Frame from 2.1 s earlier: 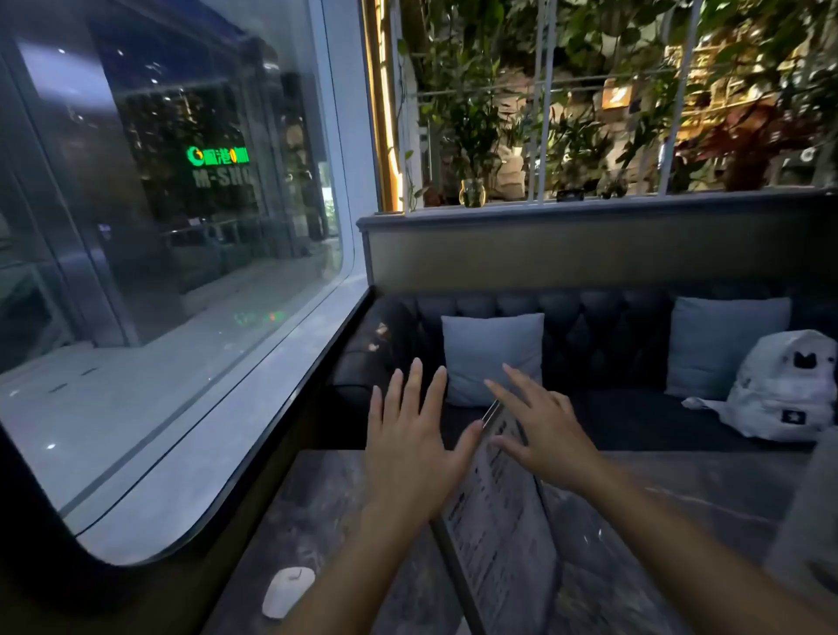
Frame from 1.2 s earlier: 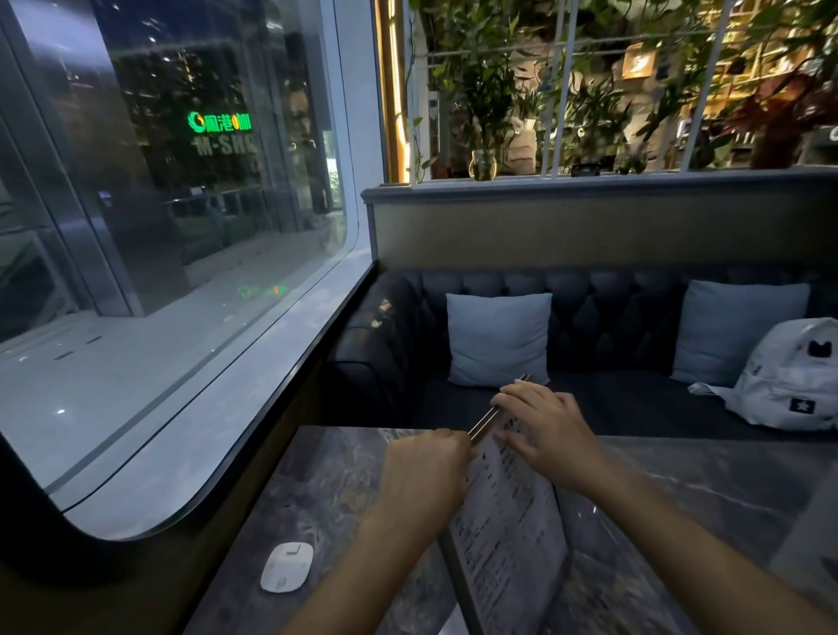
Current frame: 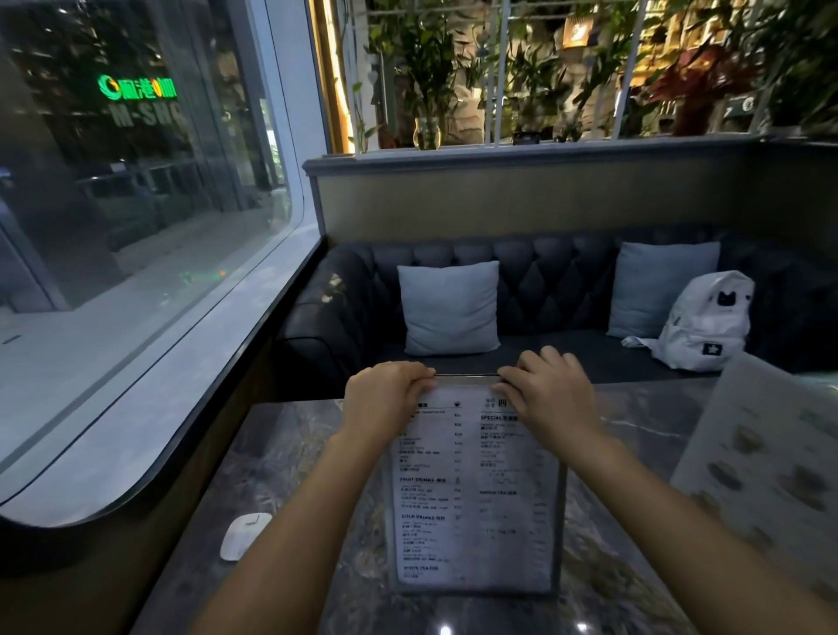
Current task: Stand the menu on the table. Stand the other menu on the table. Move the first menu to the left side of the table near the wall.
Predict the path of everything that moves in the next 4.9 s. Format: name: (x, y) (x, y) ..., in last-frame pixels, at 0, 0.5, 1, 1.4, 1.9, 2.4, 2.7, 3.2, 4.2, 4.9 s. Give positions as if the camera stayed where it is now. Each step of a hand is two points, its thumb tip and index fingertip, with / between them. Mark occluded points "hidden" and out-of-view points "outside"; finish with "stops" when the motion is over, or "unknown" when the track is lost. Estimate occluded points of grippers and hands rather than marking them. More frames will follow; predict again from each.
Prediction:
gray-framed text coffee menu: (474, 487) (475, 492) (485, 473) (485, 473) (485, 473) (485, 473) (485, 473) (485, 473) (481, 488) (476, 479)
white illustrated drinks menu in acrylic stand: (773, 471) (773, 471) (773, 471) outside (826, 521) (814, 527) (813, 528) (834, 538) (757, 544) (757, 544)
left hand: (434, 374)/(433, 367) (444, 379)/(436, 371) (656, 360)/(642, 340) (816, 391)/(834, 368) (810, 386)/(812, 388) (829, 414)/(825, 417) (837, 419)/outside outside/(822, 425) (405, 390)/(401, 362) (390, 458)/(394, 450)
right hand: (502, 394)/(511, 386) (512, 402)/(522, 372) (769, 408)/(774, 377) outside outside outside outside outside (543, 387)/(547, 379) (549, 484)/(543, 475)

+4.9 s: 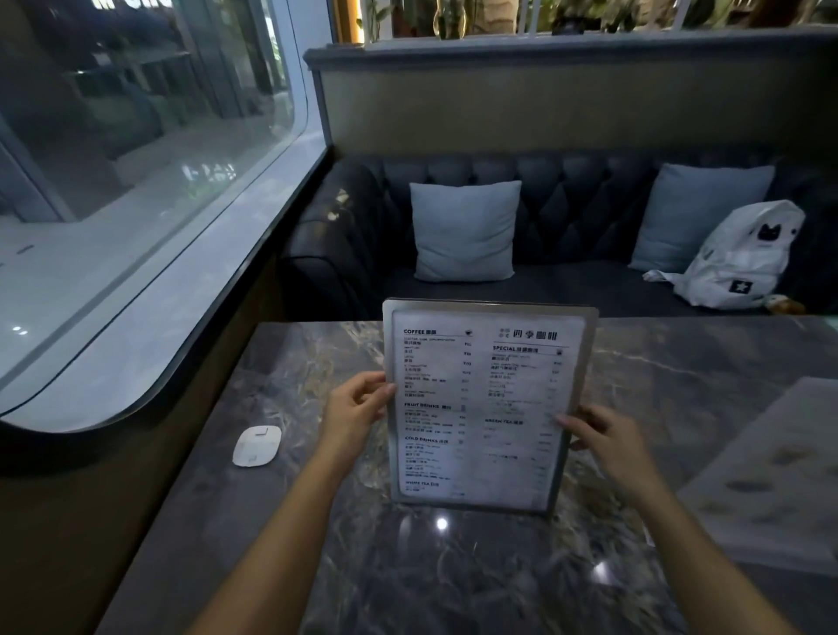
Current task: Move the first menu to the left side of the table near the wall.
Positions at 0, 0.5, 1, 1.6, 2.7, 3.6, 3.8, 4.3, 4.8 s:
gray-framed text coffee menu: (482, 408) (482, 407) (461, 416) (234, 527) outside outside outside outside outside
left hand: (395, 384)/(399, 377) (394, 437)/(396, 428) (375, 453)/(378, 449) outside outside outside outside outside outside
right hand: (557, 417)/(551, 408) (551, 439)/(556, 430) (533, 442)/(536, 426) (337, 490)/(333, 477) (232, 613)/(222, 573) outside/(233, 613) outside/(211, 617) outside/(140, 618) outside/(114, 621)

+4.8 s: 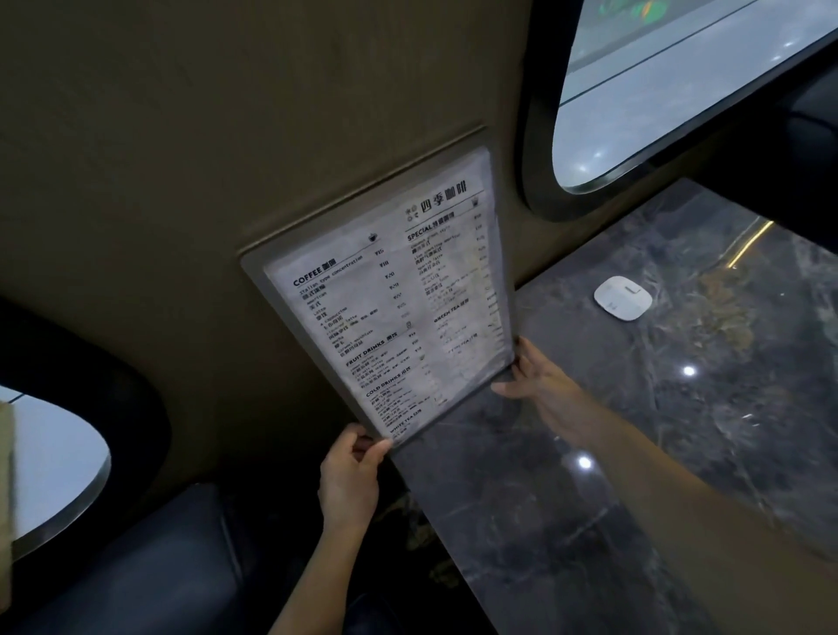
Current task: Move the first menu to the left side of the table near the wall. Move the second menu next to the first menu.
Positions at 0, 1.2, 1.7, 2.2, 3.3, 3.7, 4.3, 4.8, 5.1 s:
white illustrated drinks menu in acrylic stand: hidden hidden hidden hidden outside (751, 329) (662, 265) (671, 246) (664, 232)
left hand: (387, 438)/(382, 434) outside outside outside (756, 435)/(770, 443) (589, 346)/(595, 350) (537, 313)/(554, 320) (591, 194)/(581, 186) (586, 187)/(591, 185)
right hand: (492, 395)/(490, 340) outside outside unknown

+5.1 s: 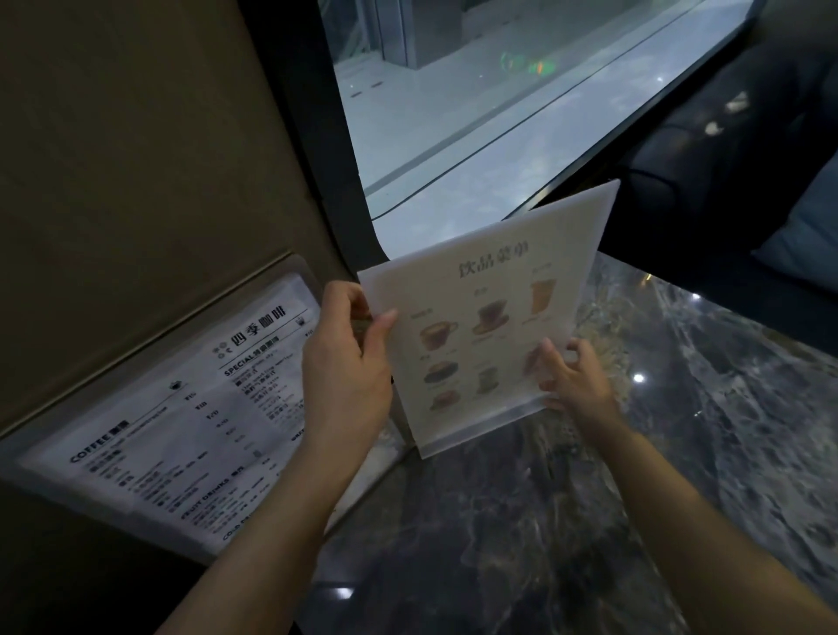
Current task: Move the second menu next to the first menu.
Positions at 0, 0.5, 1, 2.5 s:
white illustrated drinks menu in acrylic stand: (487, 327) (461, 302) (440, 286) (434, 284)
left hand: (393, 302)/(387, 306) (374, 284)/(361, 271) (361, 275)/(355, 252) (347, 262)/(344, 236)
right hand: (542, 339)/(548, 346) (519, 294)/(517, 309) (490, 266)/(487, 278) (474, 277)/(474, 272)

